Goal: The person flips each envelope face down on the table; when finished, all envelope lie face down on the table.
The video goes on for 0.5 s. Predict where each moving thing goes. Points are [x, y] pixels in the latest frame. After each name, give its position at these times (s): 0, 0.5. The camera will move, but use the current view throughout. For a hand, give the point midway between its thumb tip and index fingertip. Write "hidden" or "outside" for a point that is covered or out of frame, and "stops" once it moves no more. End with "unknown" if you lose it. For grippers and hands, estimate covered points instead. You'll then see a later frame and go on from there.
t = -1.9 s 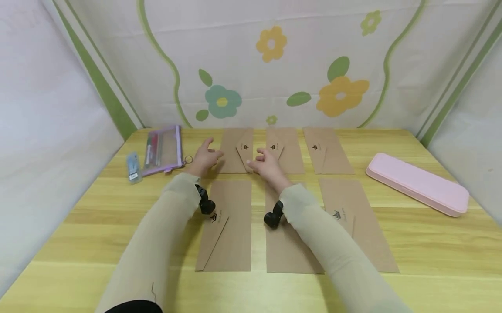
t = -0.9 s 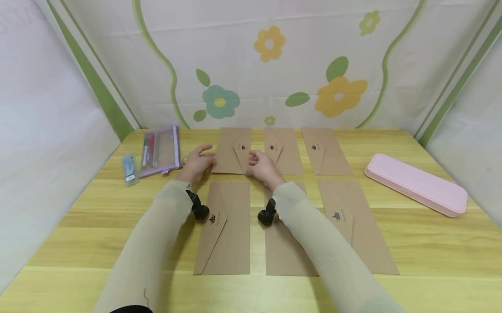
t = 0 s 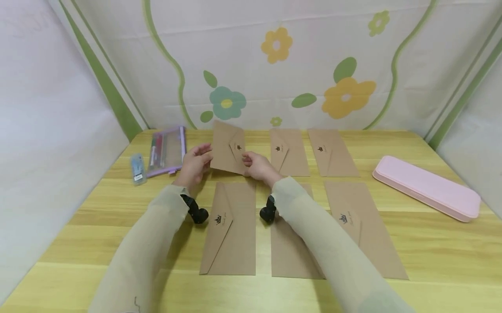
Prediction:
left hand: [210, 149] [215, 138]

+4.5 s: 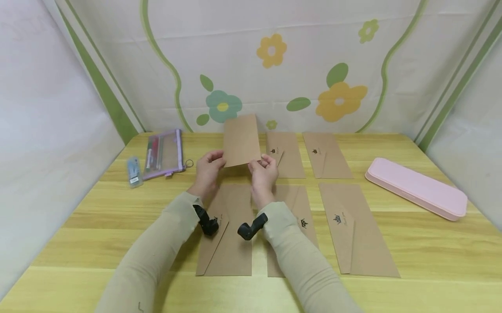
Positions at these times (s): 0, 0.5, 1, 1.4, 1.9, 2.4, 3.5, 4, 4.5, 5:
brown paper envelope: [242, 141] [238, 146] [237, 155] stops
brown paper envelope: [285, 155] [285, 155] [285, 155] [285, 155] [285, 155] [285, 155] [285, 155] [285, 155] [282, 155] [275, 154]
left hand: [224, 156] [218, 161] [218, 166] [216, 167] [217, 162] [241, 153] [271, 165] [273, 166] [267, 160] [258, 158]
right hand: [254, 158] [251, 163] [250, 168] [248, 169] [252, 164] [270, 157] [300, 168] [297, 169] [294, 168] [288, 169]

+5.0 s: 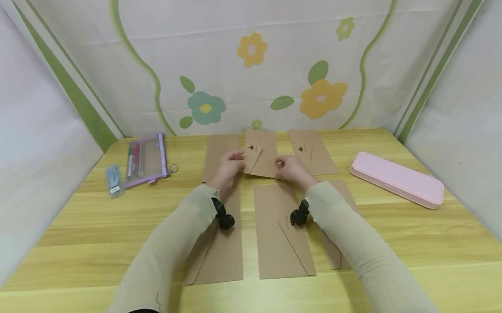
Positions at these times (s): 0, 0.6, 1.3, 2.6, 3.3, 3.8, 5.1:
brown paper envelope: [261, 154] [252, 153] [246, 148] [253, 138] [256, 138] [259, 139] [265, 133]
left hand: [244, 159] [236, 156] [237, 149] [256, 139] [256, 138] [260, 138] [252, 157]
right hand: [275, 168] [266, 169] [259, 169] [258, 156] [255, 156] [261, 158] [284, 155]

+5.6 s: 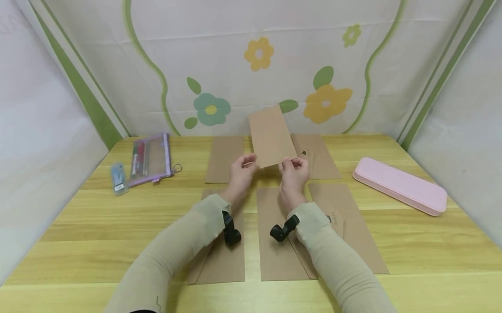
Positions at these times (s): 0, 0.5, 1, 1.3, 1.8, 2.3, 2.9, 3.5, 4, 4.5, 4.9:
brown paper envelope: [272, 136] [270, 136] [273, 147] [272, 152] [270, 155] stops
left hand: [258, 160] [252, 157] [256, 165] [256, 168] [255, 171] [255, 169] [271, 164] [295, 166] [305, 171] stops
right hand: [288, 160] [285, 155] [288, 162] [286, 166] [284, 168] [285, 168] [297, 161] [330, 160] [336, 166] stops

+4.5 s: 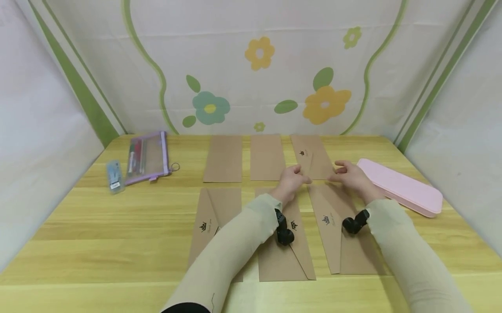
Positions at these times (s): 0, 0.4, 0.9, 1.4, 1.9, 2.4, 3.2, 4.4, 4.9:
brown paper envelope: [313, 157] [312, 156] [309, 153] [297, 149] [293, 146] [290, 141] [296, 139] [306, 139] [306, 139]
left hand: [308, 173] [308, 173] [307, 167] [298, 160] [295, 157] [300, 154] [308, 152] [296, 160] [296, 162]
right hand: [334, 170] [334, 169] [329, 170] [314, 170] [307, 170] [301, 165] [306, 159] [330, 157] [330, 159]

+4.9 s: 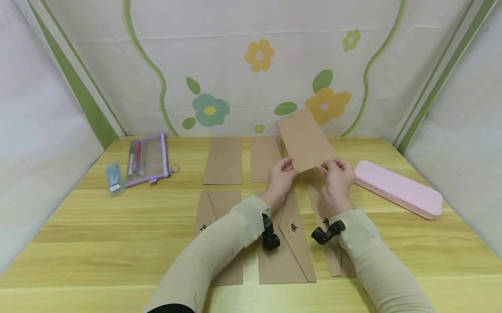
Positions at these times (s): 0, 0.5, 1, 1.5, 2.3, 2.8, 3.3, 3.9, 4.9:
brown paper envelope: [306, 141] [307, 145] [310, 155] [311, 159] stops
left hand: [296, 164] [294, 162] [298, 167] [299, 171] [298, 168] [295, 168] [277, 177] [251, 195] [191, 208]
right hand: [330, 160] [329, 161] [331, 169] [331, 172] [332, 172] [319, 167] [300, 180] [272, 198] [248, 213]

